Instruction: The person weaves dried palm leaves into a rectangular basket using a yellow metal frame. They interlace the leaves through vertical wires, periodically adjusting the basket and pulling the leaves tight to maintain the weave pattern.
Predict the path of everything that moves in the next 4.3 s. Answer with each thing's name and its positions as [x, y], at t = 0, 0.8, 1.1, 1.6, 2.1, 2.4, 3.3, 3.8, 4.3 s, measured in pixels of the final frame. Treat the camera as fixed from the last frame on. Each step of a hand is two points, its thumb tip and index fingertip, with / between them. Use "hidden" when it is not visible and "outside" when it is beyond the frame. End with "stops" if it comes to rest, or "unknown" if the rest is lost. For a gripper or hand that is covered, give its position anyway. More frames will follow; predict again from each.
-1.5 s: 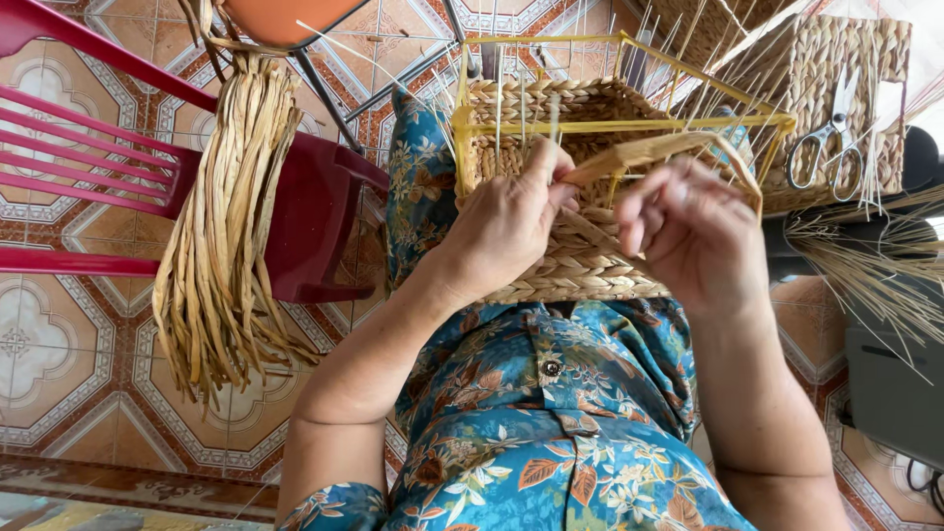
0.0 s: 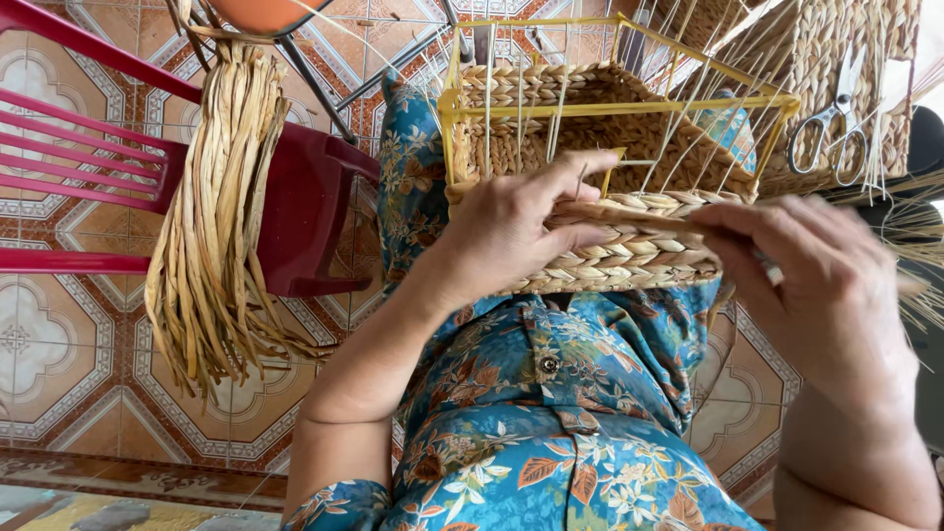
thick dried palm leaf strand: [649, 221] [623, 129] [570, 150] [624, 170] [659, 171] [641, 194] [747, 204] [738, 187] [718, 212]
long dried palm leaf strand: hidden hidden hidden hidden hidden [655, 264] [639, 273] [684, 237] [735, 229]
left hand: [597, 220]/[600, 171] [592, 249]/[570, 232] [611, 224]/[587, 210] [600, 208]/[599, 167] [599, 202]/[594, 185] [588, 196]/[584, 187] [567, 193]/[564, 181] [574, 215]/[620, 191] [621, 203]/[622, 197]
right hand: [704, 240]/[707, 210] [614, 203]/[610, 187] [629, 179]/[643, 173] [658, 171]/[676, 167] [692, 167]/[713, 161] [653, 229]/[669, 197] [804, 200]/[791, 208] [706, 250]/[706, 238] [651, 185]/[661, 174]

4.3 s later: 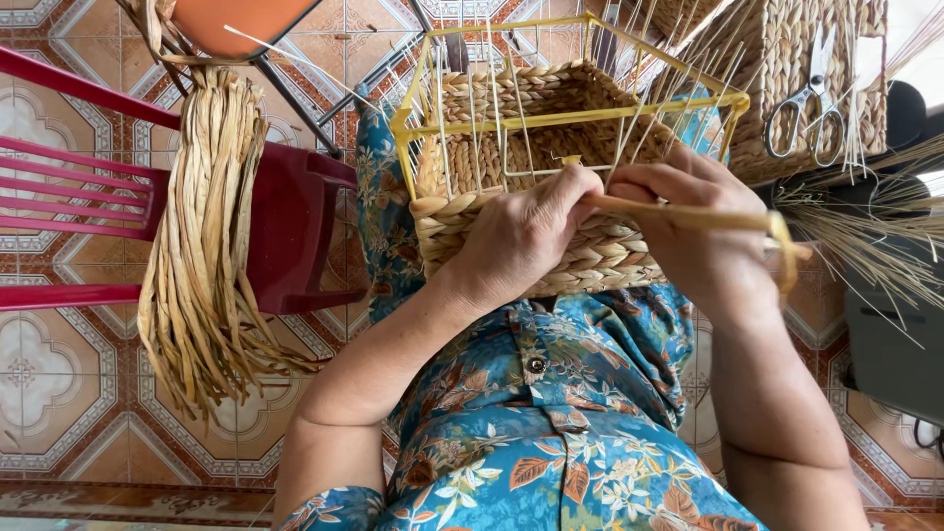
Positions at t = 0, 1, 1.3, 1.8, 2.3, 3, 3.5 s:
woven basket with yellow metal frame: [561, 159] [538, 180] [538, 186] [540, 174] [546, 177] [545, 175] [554, 163]
thick dried palm leaf strand: [685, 203] [655, 250] [661, 262] [673, 221] [731, 171] [673, 208] [706, 203]
long dried palm leaf strand: [701, 218] [652, 202] [649, 208] hidden hidden [658, 239] [647, 243]
left hand: [590, 200]/[588, 193] [582, 190]/[591, 180] [588, 191]/[596, 185] [619, 205]/[613, 192] [601, 198]/[596, 184] [618, 196]/[625, 189] [617, 197]/[612, 159]
right hand: [618, 180]/[627, 169] [649, 218]/[663, 188] [667, 213]/[687, 200] [663, 234]/[672, 211] [646, 195]/[639, 179] [686, 215]/[711, 206] [648, 265]/[671, 242]

